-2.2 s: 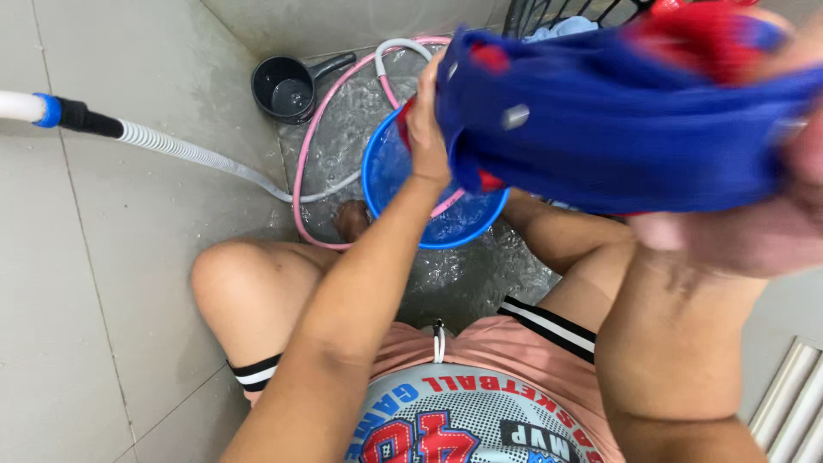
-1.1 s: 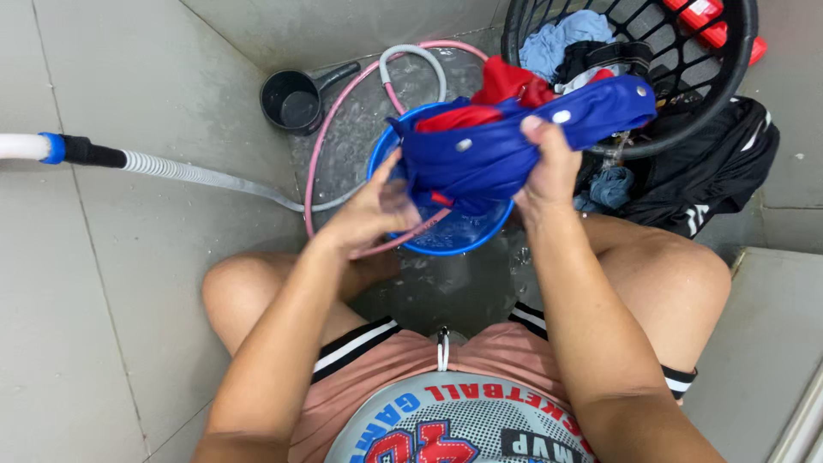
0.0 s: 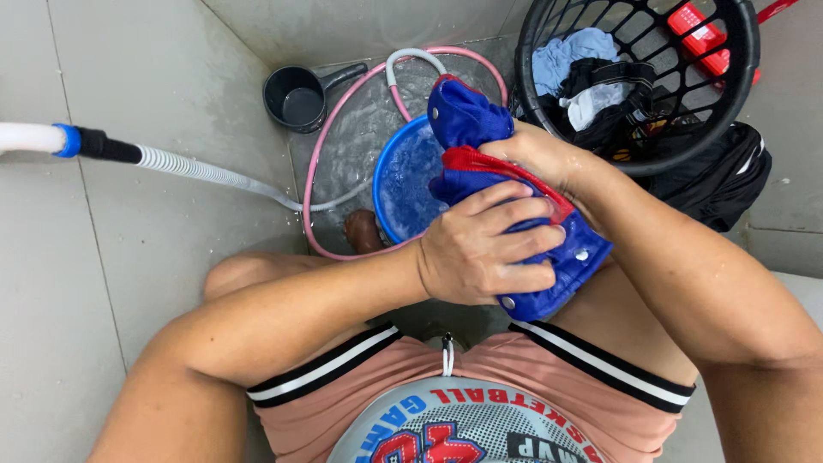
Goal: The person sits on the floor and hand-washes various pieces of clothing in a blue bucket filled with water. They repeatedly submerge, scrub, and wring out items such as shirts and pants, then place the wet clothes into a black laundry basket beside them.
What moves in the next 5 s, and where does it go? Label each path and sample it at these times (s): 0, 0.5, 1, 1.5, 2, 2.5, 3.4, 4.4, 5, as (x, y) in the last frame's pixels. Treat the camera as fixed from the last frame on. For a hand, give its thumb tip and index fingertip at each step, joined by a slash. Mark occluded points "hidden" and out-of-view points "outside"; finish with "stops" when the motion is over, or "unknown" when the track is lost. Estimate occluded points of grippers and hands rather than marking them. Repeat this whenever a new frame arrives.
blue and red garment with snap buttons: (508, 199) (602, 140) outside (645, 266) (630, 257) (622, 269) (662, 200) (699, 188) (699, 188)
black shorts with white pocket lining: (602, 100) (602, 100) (602, 100) (602, 100) (602, 100) (602, 100) (602, 100) (583, 108) (676, 17)
pink water hose: (314, 157) (314, 157) (349, 113) (349, 105) (347, 112) (341, 121) (331, 127) (325, 139) (317, 150)
left hand: (530, 281)/(541, 267) (469, 137)/(471, 139) (464, 201)/(450, 182) (455, 216)/(444, 199) (458, 218)/(450, 200) (450, 217)/(442, 200) (449, 217)/(441, 201) (452, 220)/(445, 204) (546, 147)/(486, 58)
right hand: (481, 150)/(461, 143) (678, 95)/(673, 83) (808, 202)/(788, 200) (639, 237)/(664, 246) (603, 225)/(626, 231) (662, 258)/(681, 251) (653, 173)/(719, 160) (602, 118)/(623, 106) (807, 4)/(819, 1)

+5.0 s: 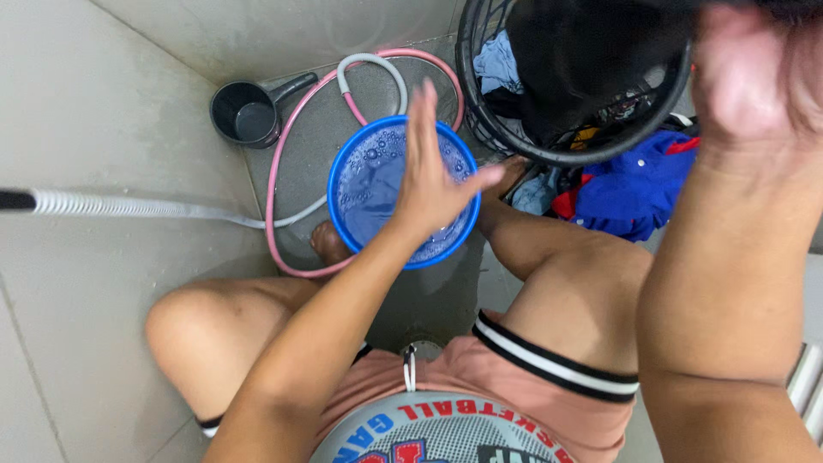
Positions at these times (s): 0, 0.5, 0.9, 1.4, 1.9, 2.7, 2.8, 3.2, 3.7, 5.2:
black shorts with white pocket lining: (598, 58) (571, 215) (437, 167) (458, 173) (434, 187) (408, 195) (407, 195) (409, 189) (413, 182) hidden
left hand: (496, 171)/(425, 85) (405, 189)/(393, 120) (374, 207)/(363, 139) (392, 205)/(404, 183) (419, 192)/(412, 155) (382, 190)/(383, 149) (380, 191)/(383, 152) (355, 183)/(347, 129) (381, 192)/(390, 173) unknown
right hand: (743, 23)/(754, 18) (784, 150)/(801, 139) (496, 146)/(516, 144) (417, 210)/(426, 198) (411, 242)/(414, 239) (478, 180)/(481, 178) (482, 167)/(483, 164) (480, 157)/(469, 155) (433, 192)/(442, 159) unknown

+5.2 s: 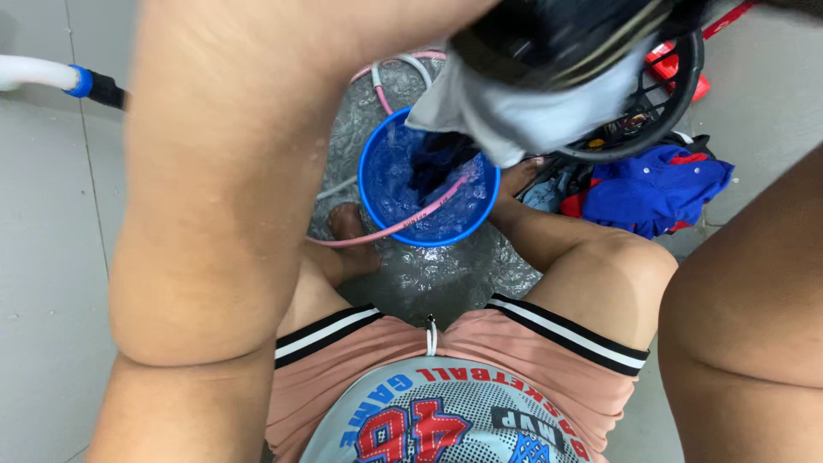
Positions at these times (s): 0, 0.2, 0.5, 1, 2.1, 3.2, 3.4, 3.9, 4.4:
black shorts with white pocket lining: hidden (482, 83) (442, 137) (434, 194) (595, 129) (476, 112) (478, 120) (479, 117) (459, 197)

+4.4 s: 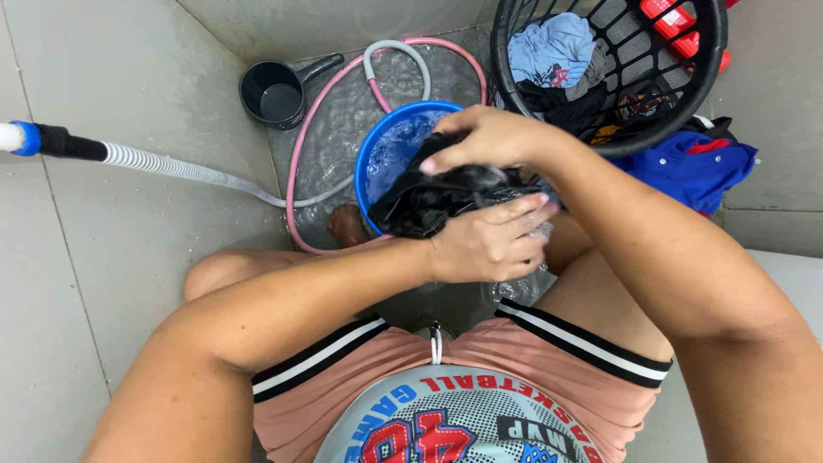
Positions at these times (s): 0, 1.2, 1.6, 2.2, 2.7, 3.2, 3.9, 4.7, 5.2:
black shorts with white pocket lining: (450, 193) outside (726, 157) (719, 159) (714, 140) (700, 151) stops
long black garment: (563, 105) (563, 105) (563, 105) (563, 105) (563, 105) (563, 105) (529, 114) (623, 14) (633, 51)
pink water hose: (296, 154) (296, 154) (305, 125) (306, 139) stops
left hand: (519, 261)/(530, 249) (483, 199)/(490, 146) (418, 214)/(417, 177) (415, 214)/(409, 181) (413, 213)/(407, 180) (412, 185)/(412, 162) (409, 191)/(403, 165) (433, 167)/(425, 137) (572, 140)/(545, 79)
right hand: (432, 165)/(438, 140) outside (651, 182)/(684, 145) (703, 175)/(743, 168) (687, 172)/(710, 145) (701, 115)/(724, 91) (544, 161)/(538, 136) (696, 44)/(736, 44) unknown

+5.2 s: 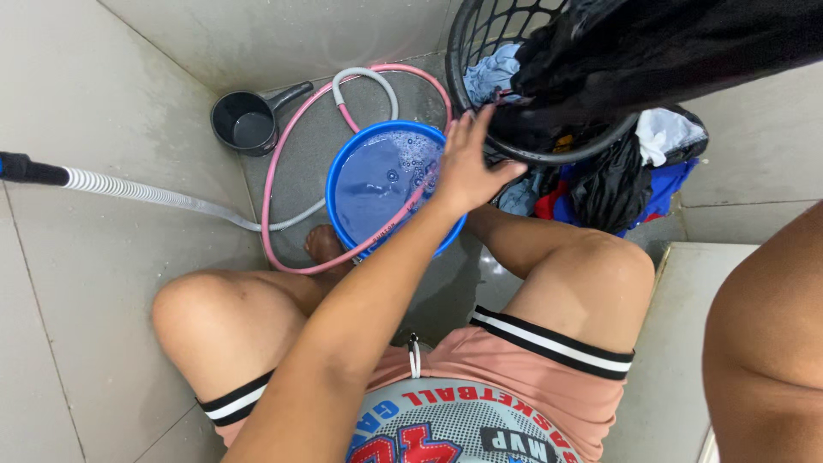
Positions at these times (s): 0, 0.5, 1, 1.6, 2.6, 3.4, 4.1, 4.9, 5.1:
long black garment: (545, 92) (553, 130) (393, 187) (423, 190) (418, 189) (383, 207) (376, 220) (419, 167) (401, 192)
left hand: (516, 163)/(486, 109) (368, 127)/(379, 106) (341, 207)/(341, 210) (371, 197)/(393, 164) (371, 209)/(375, 180) (390, 243)/(383, 215) (402, 210)/(376, 189) (361, 208)/(320, 201) (371, 233)/(366, 226)

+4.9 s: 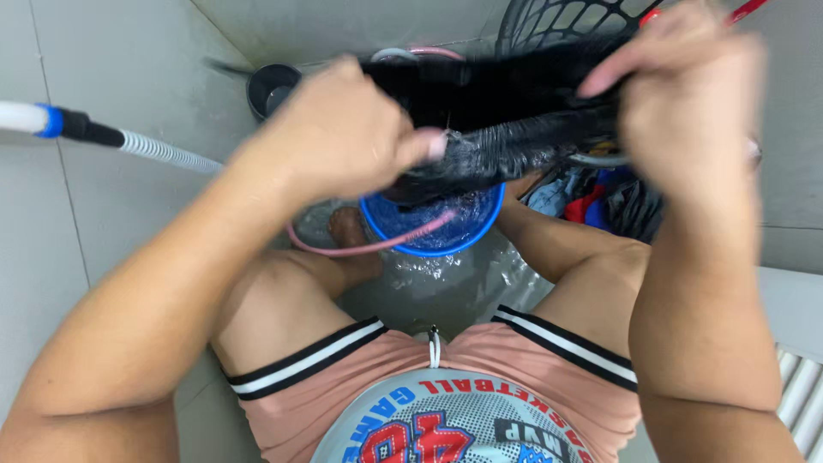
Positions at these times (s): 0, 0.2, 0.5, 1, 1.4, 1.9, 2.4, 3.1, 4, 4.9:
long black garment: (489, 122) (448, 158) (425, 155) (438, 181) (475, 72) (623, 79) (451, 71) (463, 103) (489, 180) (571, 192)
left hand: (418, 163)/(375, 153) (413, 198)/(407, 190) (406, 209)/(419, 200) (426, 178)/(430, 171) (454, 150)/(376, 59) (398, 48)/(411, 37) outside (393, 91)/(427, 69) (540, 268)/(560, 250) (561, 178)/(617, 173)
right hand: (638, 95)/(589, 92) (514, 160)/(501, 137) (458, 194)/(458, 174) (454, 211)/(462, 160) (484, 75)/(504, 57) outside/(803, 26) (484, 200)/(564, 105) (527, 75)/(501, 57) (468, 147)/(458, 134) (603, 69)/(580, 72)

